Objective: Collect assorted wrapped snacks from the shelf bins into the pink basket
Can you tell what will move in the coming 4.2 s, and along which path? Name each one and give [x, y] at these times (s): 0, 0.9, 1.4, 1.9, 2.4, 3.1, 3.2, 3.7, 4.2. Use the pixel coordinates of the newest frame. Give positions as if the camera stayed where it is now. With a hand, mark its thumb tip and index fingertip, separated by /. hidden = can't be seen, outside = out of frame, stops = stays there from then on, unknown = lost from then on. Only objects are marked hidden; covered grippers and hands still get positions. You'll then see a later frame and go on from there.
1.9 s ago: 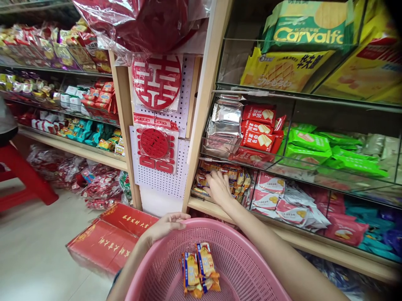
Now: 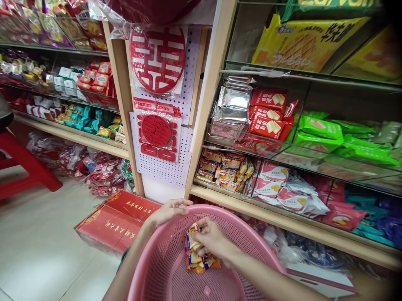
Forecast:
pink plastic basket: [207, 258] [210, 260] [211, 261] [210, 261] [210, 261] [205, 246] [205, 246] [204, 243] [202, 243]
left hand: [190, 213]/[193, 205] [189, 214]/[193, 205] [189, 214]/[192, 205] [188, 214]/[192, 205] [189, 214]/[192, 205] [187, 214]/[190, 206] [187, 214]/[191, 206] [189, 213]/[194, 205] [195, 206]/[201, 204]
right hand: [194, 234]/[197, 227] [189, 264]/[191, 227] [190, 272]/[190, 230] [189, 268]/[187, 233] [191, 271]/[184, 231] [255, 235]/[246, 223] [270, 234]/[257, 225] [265, 237]/[254, 228] [265, 242]/[254, 232]

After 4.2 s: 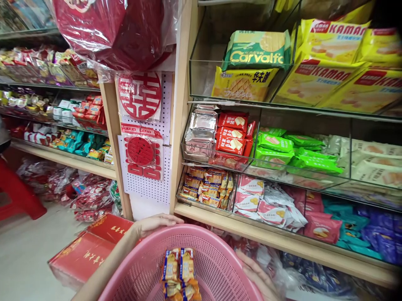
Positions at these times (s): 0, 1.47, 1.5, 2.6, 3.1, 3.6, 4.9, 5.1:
pink plastic basket: [182, 268] [182, 273] [182, 273] [183, 283] [182, 286] [182, 288] [183, 280] [182, 280]
orange and blue snack packet: hidden hidden hidden [201, 213] [192, 258] [188, 261] [184, 260] [184, 260]
left hand: [176, 226]/[183, 223] [176, 235]/[186, 225] stops
right hand: [247, 263]/[239, 252] [212, 202]/[211, 195] [212, 202]/[211, 196] [204, 214]/[206, 207] [194, 252]/[198, 252] [189, 255]/[194, 255] [210, 194]/[207, 189] [211, 194]/[207, 190]

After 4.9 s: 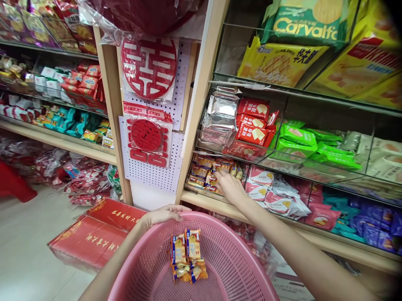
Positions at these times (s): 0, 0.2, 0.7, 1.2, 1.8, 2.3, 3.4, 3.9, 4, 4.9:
right hand: [219, 183]/[215, 179] [219, 184]/[216, 179] [219, 186]/[219, 181] [221, 192]/[218, 190] [224, 181]/[222, 179] [229, 194]/[227, 193] [219, 178]/[215, 177] [221, 171]/[218, 165] [222, 172]/[218, 165] [192, 213]/[194, 207]

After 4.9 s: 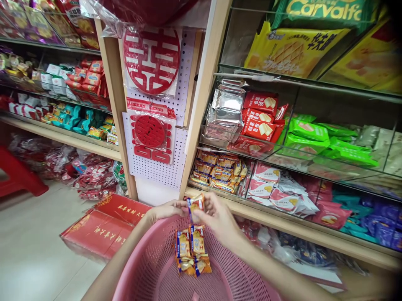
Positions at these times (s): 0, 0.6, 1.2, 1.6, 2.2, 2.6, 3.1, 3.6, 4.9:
pink plastic basket: [196, 260] [196, 261] [197, 261] [197, 257] [200, 250] [198, 250] [196, 253] [197, 253] [197, 256]
orange and blue snack packet: [197, 208] [182, 236] [184, 240] [184, 239] [187, 236] [186, 237] [184, 238] stops
right hand: [196, 209]/[198, 202] [183, 229]/[186, 219] [174, 266]/[176, 238] [183, 264]/[180, 238] [210, 181]/[210, 176] [217, 162]/[216, 163] [217, 163]/[215, 164] [216, 159]/[215, 161] [227, 177]/[230, 179]

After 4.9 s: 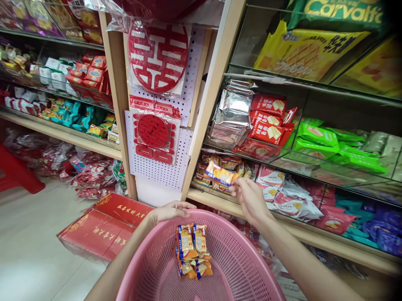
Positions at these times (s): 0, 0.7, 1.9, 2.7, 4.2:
pink plastic basket: [200, 261] [201, 261] [202, 255] [201, 249] [201, 251]
orange and blue snack packet: [222, 176] [208, 235] [203, 235] stops
right hand: [233, 180]/[235, 182] [220, 235]/[221, 245] [220, 163]/[221, 170] [217, 156]/[219, 163] [210, 167]/[213, 161]

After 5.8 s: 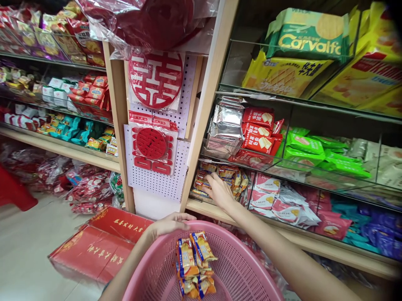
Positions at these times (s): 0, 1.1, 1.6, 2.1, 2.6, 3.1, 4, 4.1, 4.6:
pink plastic basket: [202, 267] [201, 268] [202, 268] [202, 268] [202, 266] [201, 263] [200, 271] [200, 272] [197, 279]
yellow and orange snack packet: hidden hidden hidden hidden hidden hidden [243, 229] [245, 237] [242, 245]
right hand: [204, 186]/[204, 181] [211, 180]/[212, 178] [225, 172]/[234, 173] [222, 173]/[230, 170] [217, 179]/[223, 170] [220, 165]/[225, 167] [252, 231]/[240, 226] [254, 239]/[239, 236] [253, 246]/[234, 246]

